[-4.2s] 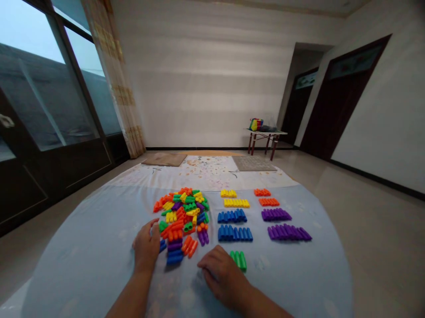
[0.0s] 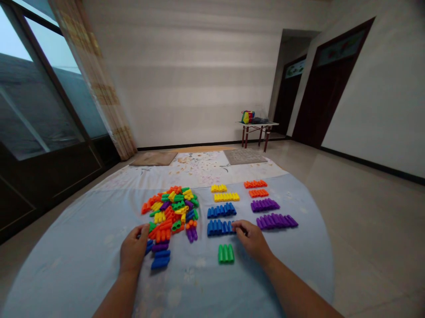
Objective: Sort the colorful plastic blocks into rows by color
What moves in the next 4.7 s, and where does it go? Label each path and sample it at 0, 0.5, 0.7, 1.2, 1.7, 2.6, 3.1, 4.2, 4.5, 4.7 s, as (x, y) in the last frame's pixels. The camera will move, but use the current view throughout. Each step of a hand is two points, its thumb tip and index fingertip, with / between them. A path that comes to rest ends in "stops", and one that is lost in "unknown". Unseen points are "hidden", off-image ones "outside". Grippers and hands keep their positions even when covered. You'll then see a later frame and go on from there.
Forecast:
green two-tube block: (177, 226) (177, 226) (177, 225) (183, 230) (190, 237) (216, 252) (218, 253) (220, 257) stops
green three-tube block: (178, 205) (178, 205) (178, 205) (178, 205) (178, 205) (178, 205) (178, 205) (177, 209) (177, 210) (189, 226)
left hand: (150, 225)/(150, 227) (168, 227)/(167, 221) (182, 224)/(179, 217) (182, 224)/(179, 225) (189, 242)/(187, 238) (211, 263)/(214, 246) (214, 264)/(218, 246) (187, 206)/(183, 206) (181, 211)/(181, 207) (187, 236)/(187, 224)
right hand: (239, 230)/(232, 227) (240, 227)/(234, 225) (240, 227)/(233, 225) (240, 226)/(233, 224) (240, 227)/(233, 224) (250, 231)/(243, 229) (256, 243)/(249, 241) stops

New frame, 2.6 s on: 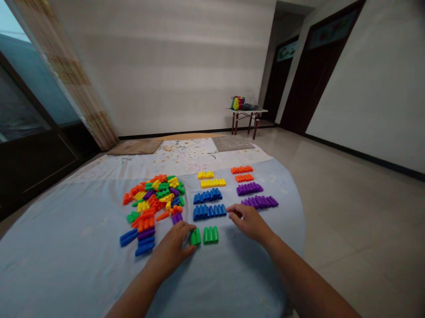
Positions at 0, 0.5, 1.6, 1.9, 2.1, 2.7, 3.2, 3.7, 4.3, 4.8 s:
green two-tube block: (195, 237) (196, 238) (189, 245) stops
green three-tube block: (163, 193) (163, 193) (160, 198) (159, 200) (171, 214) (179, 246) (191, 241) (196, 241) stops
left hand: (194, 246)/(197, 230) (196, 247)/(201, 230) (169, 195)/(165, 195) (163, 200)/(163, 196) (168, 223)/(169, 212) (180, 256)/(184, 236) (192, 250)/(195, 233) (196, 243)/(195, 226) (174, 214)/(175, 203) (144, 213)/(142, 204)
right hand: (232, 214)/(226, 213) (237, 224)/(232, 223) (235, 224)/(231, 224) (235, 224)/(231, 224) (236, 224)/(231, 224) stops

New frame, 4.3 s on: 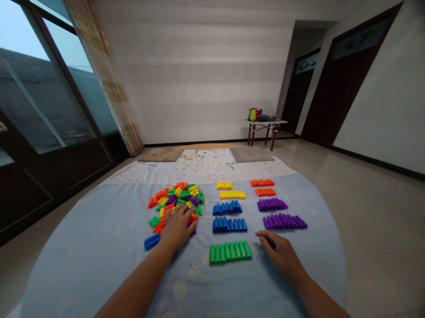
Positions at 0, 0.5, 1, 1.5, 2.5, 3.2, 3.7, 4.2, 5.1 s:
yellow three-tube block: (187, 214) (187, 214) (187, 214) (187, 214) (208, 216) (225, 190) stops
small yellow block: hidden hidden hidden hidden hidden hidden hidden (180, 216) (167, 217)
left hand: (196, 221)/(196, 210) (169, 217)/(167, 208) (157, 223)/(159, 215) (157, 216)/(157, 210) (200, 225)/(201, 211) (222, 195)/(222, 184) (209, 190)/(207, 183) (178, 217)/(178, 215) (167, 225)/(166, 214)

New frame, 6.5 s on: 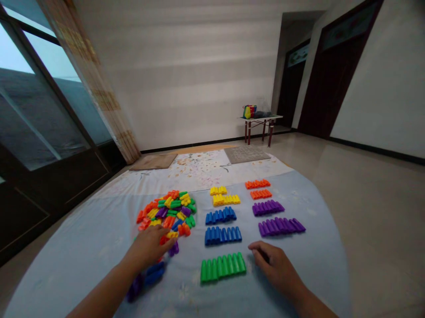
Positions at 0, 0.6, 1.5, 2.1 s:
small yellow block: (172, 235) (193, 203) (225, 194) (227, 197)
left hand: (174, 237)/(172, 233) (192, 210)/(193, 198) (225, 200)/(227, 192) (208, 202)/(208, 195)

